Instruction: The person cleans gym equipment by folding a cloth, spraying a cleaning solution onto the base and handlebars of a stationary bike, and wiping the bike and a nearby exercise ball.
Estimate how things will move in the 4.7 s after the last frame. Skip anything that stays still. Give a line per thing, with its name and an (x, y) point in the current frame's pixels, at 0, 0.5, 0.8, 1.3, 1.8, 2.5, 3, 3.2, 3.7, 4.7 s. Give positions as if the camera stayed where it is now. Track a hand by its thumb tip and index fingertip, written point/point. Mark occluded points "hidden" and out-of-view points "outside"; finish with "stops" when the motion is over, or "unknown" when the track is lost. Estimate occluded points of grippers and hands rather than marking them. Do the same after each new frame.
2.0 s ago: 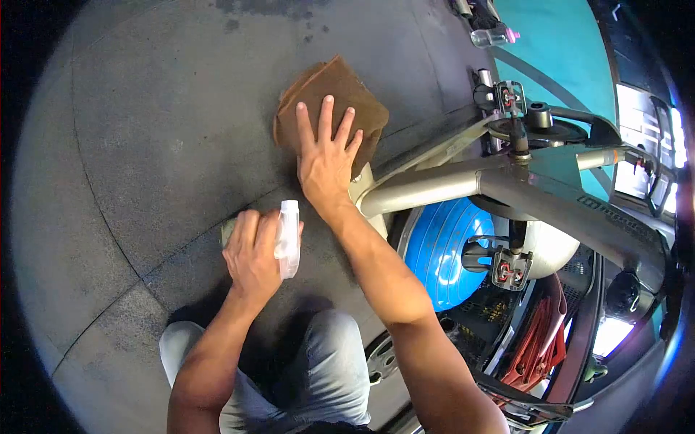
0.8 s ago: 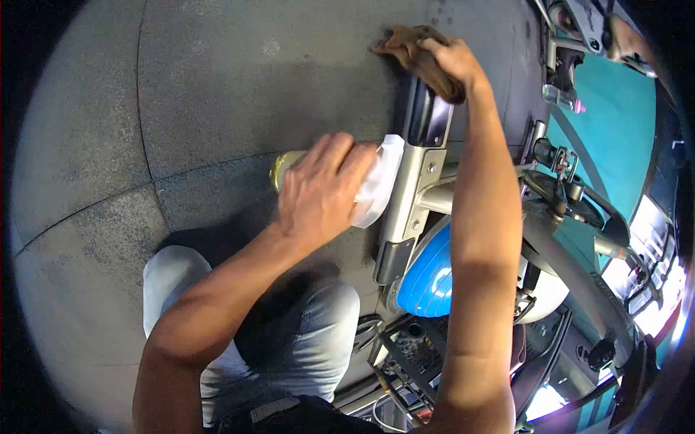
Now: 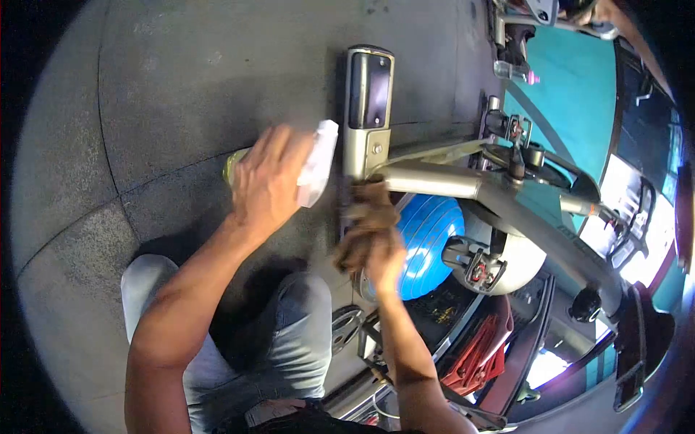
brown cleaning cloth: (366, 222) (422, 163) (455, 163) (389, 235) (431, 205) (549, 306) (538, 246) (560, 239) (558, 200) (596, 348)
spray bottle with white nozzle: (288, 165) (300, 170) (308, 170) (301, 176) (301, 175) (271, 232) (263, 223) (255, 215) (264, 364) (239, 432)
left hand: (316, 156)/(303, 139) (325, 160)/(312, 144) (333, 165)/(319, 148) (329, 167)/(317, 152) (333, 171)/(321, 154) (285, 227)/(287, 218) (273, 216)/(272, 202) (269, 198)/(274, 174) (289, 305)/(293, 268) outside
right hand: (380, 237)/(383, 223) (392, 154)/(403, 157) (442, 152)/(451, 160) (410, 241)/(414, 230) (439, 204)/(434, 195) (545, 325)/(547, 311) (537, 253)/(534, 239) (563, 247)/(555, 232) (564, 200)/(557, 192) (595, 355)/(594, 323)

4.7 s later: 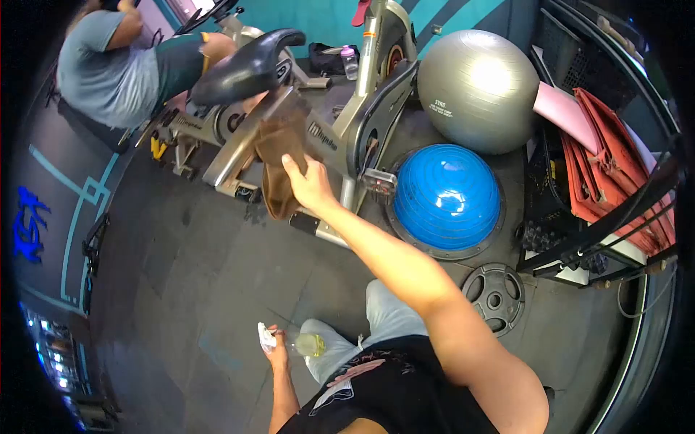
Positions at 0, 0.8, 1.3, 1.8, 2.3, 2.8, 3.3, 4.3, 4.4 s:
brown cleaning cloth: (281, 165) (386, 155) (358, 112) (401, 258) (440, 263) (453, 257) (440, 306) outside outside
spray bottle with white nozzle: (295, 343) (293, 351) (299, 324) (301, 328) (293, 340) (282, 375) (217, 406) hidden hidden
blue half-dome balance ball: (445, 199) (445, 199) (445, 199) (445, 199) (445, 198) (450, 199) (445, 241) (417, 394) (418, 406)
left hand: (279, 331)/(271, 326) (277, 341)/(268, 336) (286, 312)/(278, 309) (287, 315)/(280, 310) (276, 325)/(269, 321) (257, 365)/(249, 358) (196, 395)/(191, 389) unknown
right hand: (287, 155)/(297, 147) (410, 145)/(395, 144) (353, 111)/(370, 105) (420, 242)/(410, 256) (456, 249)/(449, 246) (466, 241)/(457, 238) (455, 287)/(444, 282) outside outside

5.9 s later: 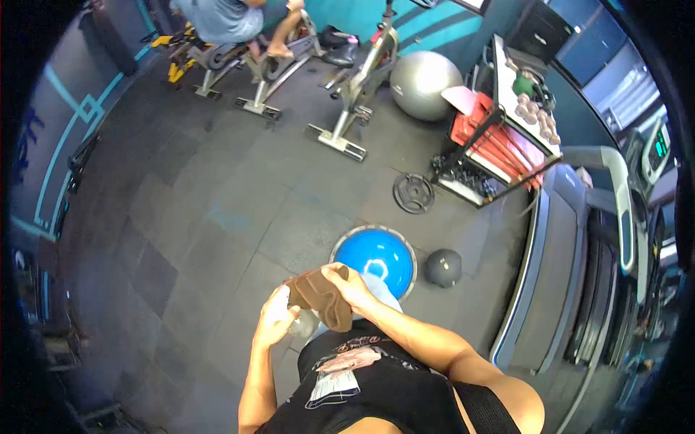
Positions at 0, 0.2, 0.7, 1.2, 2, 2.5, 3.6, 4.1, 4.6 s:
brown cleaning cloth: (321, 296) (319, 278) (306, 183) (359, 84) (402, 55) (404, 57) (388, 91) (399, 125) (415, 121)
spray bottle with white nozzle: (299, 321) (293, 298) (294, 189) (336, 81) (392, 48) (397, 49) (371, 87) (382, 125) (398, 122)
large silver exercise ball: (425, 85) (425, 85) (425, 85) (425, 85) (425, 85) (426, 83) (408, 107) (407, 119) (415, 106)
left hand: (294, 311)/(289, 288) (298, 285)/(296, 259) (307, 177)/(299, 170) (342, 81)/(337, 77) (392, 49)/(387, 48) (397, 50)/(392, 51) (376, 91)/(371, 83) (391, 121)/(374, 121) (400, 120)/(398, 122)
right hand: (324, 270)/(321, 272) (325, 251)/(322, 255) (307, 159)/(309, 166) (399, 112)/(403, 116) (441, 113)/(443, 116) (434, 62)/(441, 59) (422, 100)/(430, 97) (444, 86)/(449, 91) (439, 76)/(435, 83)

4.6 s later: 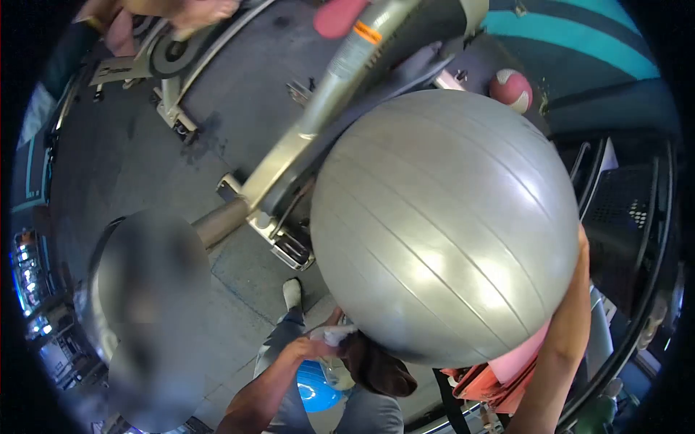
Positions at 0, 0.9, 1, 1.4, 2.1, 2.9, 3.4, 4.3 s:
brown cleaning cloth: (377, 367) hidden hidden outside outside outside outside outside
spray bottle with white nozzle: (336, 356) hidden hidden outside outside outside outside outside
large silver exercise ball: (444, 226) hidden hidden hidden (124, 426) (164, 377) (173, 402) (173, 402)

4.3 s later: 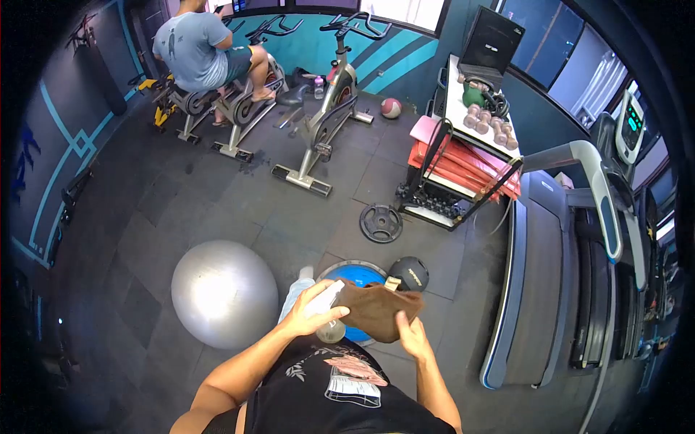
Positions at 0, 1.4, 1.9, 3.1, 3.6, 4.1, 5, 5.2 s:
brown cleaning cloth: (378, 309) (376, 57) (380, 54) (396, 41) (384, 32) (351, 29) (346, 33) (342, 32)
spray bottle with white nozzle: (329, 317) (364, 50) (381, 51) (354, 34) (348, 34) (338, 40) (324, 44) (323, 45)
left hand: (347, 312)/(340, 284) (370, 50)/(370, 51) (385, 51)/(385, 49) (352, 28)/(352, 33) (347, 29)/(346, 33) (342, 38)/(339, 41) (327, 42)/(326, 45) (325, 43)/(323, 46)
right hand: (393, 314)/(392, 305) (383, 64)/(382, 69) (381, 54)/(379, 54) (398, 50)/(399, 47) (379, 35)/(380, 33) (348, 29)/(347, 21) (342, 26)/(348, 24) (337, 32)/(343, 22)

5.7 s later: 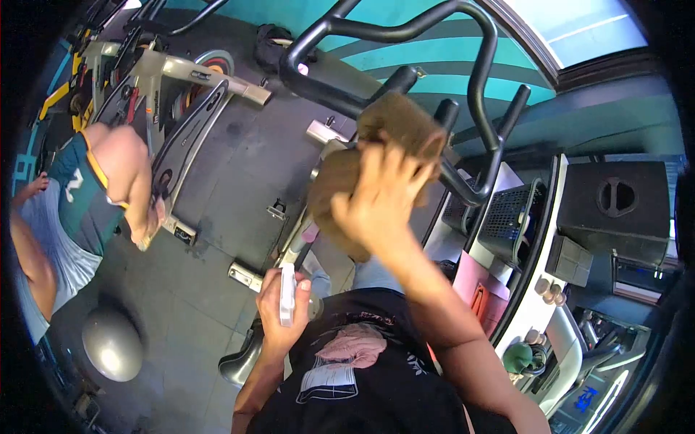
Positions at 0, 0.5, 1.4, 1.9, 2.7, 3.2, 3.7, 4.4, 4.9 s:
brown cleaning cloth: (371, 174) (372, 177) (393, 134) (382, 168) (391, 168) (398, 123) (371, 168) (394, 145) (397, 154)
spray bottle with white nozzle: (295, 299) (277, 316) (279, 325) (317, 309) (317, 293) (288, 304) (288, 308) (295, 313) (297, 311)
left hand: (306, 282)/(299, 280) (280, 298)/(276, 296) (280, 307)/(279, 305) (334, 295)/(325, 291) (337, 276)/(323, 275) (301, 285)/(295, 283) (300, 289)/(294, 289) (309, 296)/(302, 293) (309, 293)/(302, 290)
right hand: (346, 187)/(367, 144) (346, 183)/(359, 131) (385, 93)/(419, 61) (382, 141)/(407, 94) (361, 170)/(383, 109) (390, 106)/(401, 69) (344, 196)/(344, 159) (390, 146)/(405, 110) (378, 189)/(390, 136)

